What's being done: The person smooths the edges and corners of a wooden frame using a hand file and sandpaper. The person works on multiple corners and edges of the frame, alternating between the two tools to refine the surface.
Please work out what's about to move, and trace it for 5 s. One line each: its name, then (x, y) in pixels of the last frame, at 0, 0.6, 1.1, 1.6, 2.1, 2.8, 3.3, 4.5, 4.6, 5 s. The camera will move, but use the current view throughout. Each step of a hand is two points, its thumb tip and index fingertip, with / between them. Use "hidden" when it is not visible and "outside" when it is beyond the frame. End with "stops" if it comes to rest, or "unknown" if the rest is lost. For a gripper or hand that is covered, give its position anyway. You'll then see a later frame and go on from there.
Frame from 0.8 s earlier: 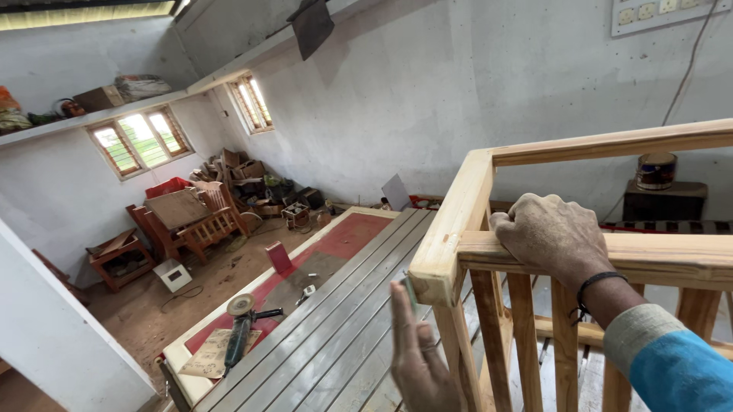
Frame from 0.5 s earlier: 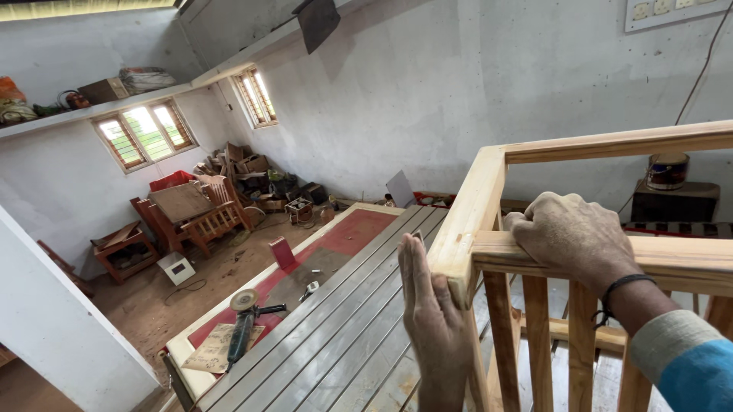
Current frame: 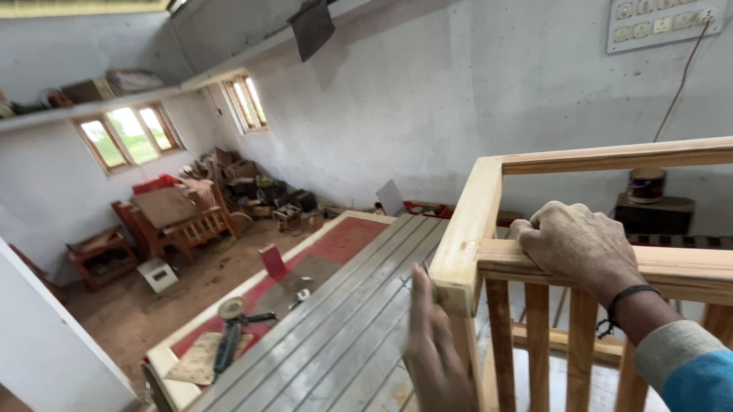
folded dark red sandpaper: (421, 277) (426, 273) (429, 316) (432, 354) (468, 396) (490, 356) (449, 349) (425, 348) (441, 326) (427, 338)
left hand: (429, 312)/(416, 274) (431, 314)/(426, 277) (424, 333)/(423, 291) (417, 367)/(429, 360) (455, 410)/(449, 371) (538, 244)/(532, 256) (507, 290)/(540, 275) (518, 286)/(538, 265) (512, 284)/(532, 282) (514, 282)/(535, 276)
right hand: (518, 227)/(533, 251) (535, 234)/(548, 259) (539, 233)/(556, 259) (545, 217)/(550, 230) (509, 384)/(507, 358) (485, 347)/(508, 336) (448, 327)/(455, 344) (424, 318)/(436, 335) (432, 312)/(446, 328) (424, 313)/(437, 333)

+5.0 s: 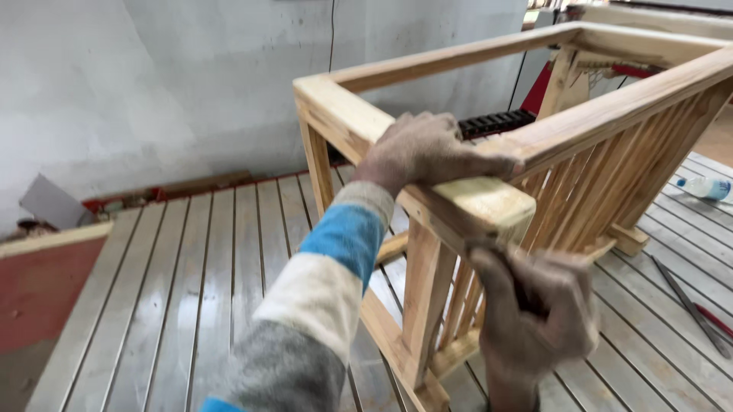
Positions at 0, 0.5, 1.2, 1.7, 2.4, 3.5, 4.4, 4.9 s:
folded dark red sandpaper: (507, 271) (518, 254) (508, 283) (514, 250) (507, 289) (515, 282) (512, 285) (520, 258)
left hand: (512, 164)/(454, 171) (514, 170)/(453, 162) (516, 178)/(458, 164) (513, 180)/(461, 177) (518, 176)/(471, 166) (521, 177)/(466, 176) (519, 180)/(468, 177) (510, 181)/(459, 185)
right hand: (481, 246)/(508, 258) (485, 252)/(516, 254) (472, 245)/(500, 252) (483, 251)/(513, 254) (474, 255)/(497, 265) (488, 255)/(510, 258) (485, 257)/(509, 254) (493, 258)/(521, 253)

